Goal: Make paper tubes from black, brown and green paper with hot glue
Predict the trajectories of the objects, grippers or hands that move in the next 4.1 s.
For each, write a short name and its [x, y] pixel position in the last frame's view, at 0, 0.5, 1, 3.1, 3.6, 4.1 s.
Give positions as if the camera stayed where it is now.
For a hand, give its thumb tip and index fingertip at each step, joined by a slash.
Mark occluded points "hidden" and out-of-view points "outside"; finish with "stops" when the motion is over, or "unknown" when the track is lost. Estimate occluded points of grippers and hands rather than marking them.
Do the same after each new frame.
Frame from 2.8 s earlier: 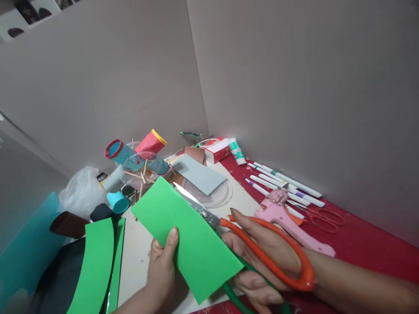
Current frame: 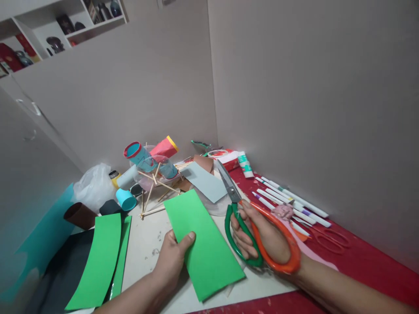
green paper sheet (tube piece): [203, 244] [198, 255] stops
large orange and green scissors: [249, 218] [250, 241] hidden [243, 171] [235, 182] [238, 190]
left hand: [198, 232]/[198, 230] [177, 220]/[167, 205] [263, 286]/[247, 244] unknown
right hand: [240, 199]/[234, 226] [233, 213]/[232, 234] [230, 287]/[240, 282] [245, 174]/[251, 172] [248, 179]/[252, 174] [288, 219]/[295, 218]

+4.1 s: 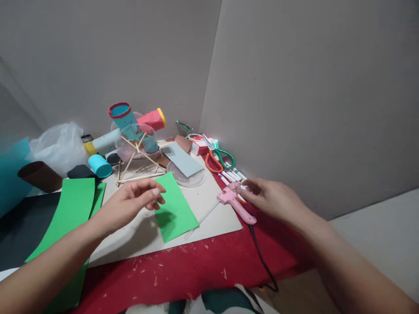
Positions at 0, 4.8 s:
green paper sheet (tube piece): [175, 209] [201, 181]
pink hot glue gun: [234, 200] [247, 162]
left hand: [165, 190]/[167, 193] [148, 197]/[140, 191]
right hand: [237, 187]/[241, 188] [221, 161]/[226, 161]

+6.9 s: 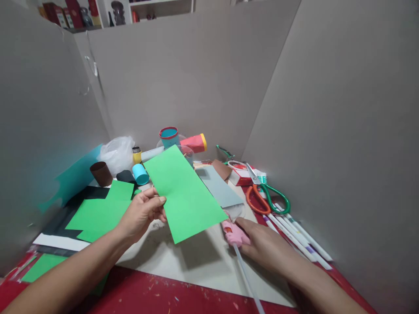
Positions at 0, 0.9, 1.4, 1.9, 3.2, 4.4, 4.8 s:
green paper sheet (tube piece): [185, 194] [215, 222] [204, 251] [212, 230] [217, 236] [210, 238] [218, 243]
pink hot glue gun: [235, 233] [242, 219] stops
left hand: [168, 198]/[167, 199] [199, 216]/[200, 213] [194, 212]/[189, 220] [194, 218]/[201, 211] [195, 231]/[207, 220] [194, 238]/[197, 224] [200, 235]/[209, 220]
right hand: [234, 238]/[232, 232] [248, 247]/[227, 243] [234, 267]/[218, 268] [228, 224]/[225, 240] [239, 213]/[235, 216] [242, 231]/[234, 226] [236, 229]/[233, 233]

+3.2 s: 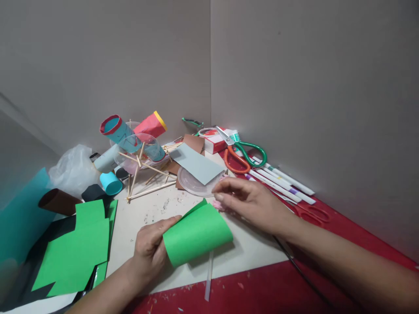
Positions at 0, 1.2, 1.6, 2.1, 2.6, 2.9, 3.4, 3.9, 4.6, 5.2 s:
green paper sheet (tube piece): [198, 234] [192, 238] [199, 245] [204, 246] [207, 247] [208, 247] [209, 256] [198, 271] stops
left hand: [175, 237]/[181, 221] [179, 241]/[178, 223] [179, 241]/[182, 222] [179, 239]/[187, 231] [175, 237]/[182, 256] [177, 239]/[191, 242] [176, 244]/[192, 239] [184, 262]/[192, 244] [178, 262]/[191, 242] [180, 264]/[190, 239]
right hand: [214, 196]/[213, 199] [222, 216]/[211, 215] [216, 217]/[213, 224] [213, 224]/[222, 231] [210, 231]/[216, 230] [208, 232]/[216, 230] [213, 234]/[206, 227] [217, 241]/[199, 242] [218, 233]/[214, 239] [217, 230]/[207, 232]

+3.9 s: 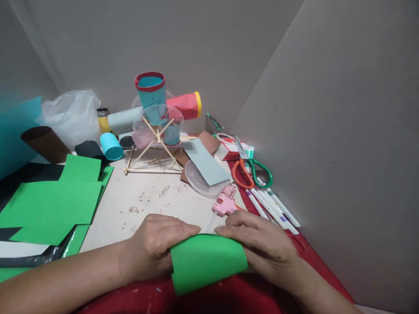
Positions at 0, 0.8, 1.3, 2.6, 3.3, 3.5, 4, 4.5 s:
green paper sheet (tube piece): [207, 262] [208, 259] [209, 260] [226, 202] [215, 216] [214, 215] [212, 214] [208, 214]
left hand: [194, 250]/[206, 235] [184, 246]/[203, 232] [186, 250]/[204, 230] [191, 207]/[192, 196] [194, 213]/[199, 228] [191, 211]/[194, 226] [190, 212]/[195, 223] [189, 204]/[194, 218]
right hand: [229, 239]/[214, 235] [234, 232]/[224, 236] [234, 229]/[219, 228] [245, 202]/[228, 205] [237, 213]/[232, 236] [235, 214]/[246, 237] [229, 219]/[239, 242] [235, 217]/[246, 247]

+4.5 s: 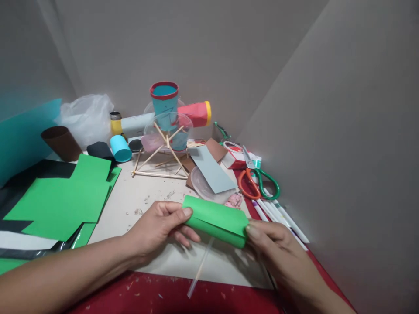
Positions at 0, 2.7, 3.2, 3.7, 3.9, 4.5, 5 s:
green paper sheet (tube piece): [215, 221] [220, 226] [219, 251] [211, 242] [209, 248] [180, 220] [185, 223]
left hand: [198, 210]/[201, 224] [215, 241]/[206, 241] [234, 307]/[214, 266] [213, 277]/[203, 256] [202, 277]/[199, 274] [181, 246]/[176, 224] [183, 255]/[179, 227]
right hand: [244, 226]/[254, 258] [241, 254]/[229, 258] [232, 270]/[232, 270] [225, 267]/[223, 266] [222, 286]/[219, 273] [193, 239]/[205, 239] [198, 234]/[205, 236]

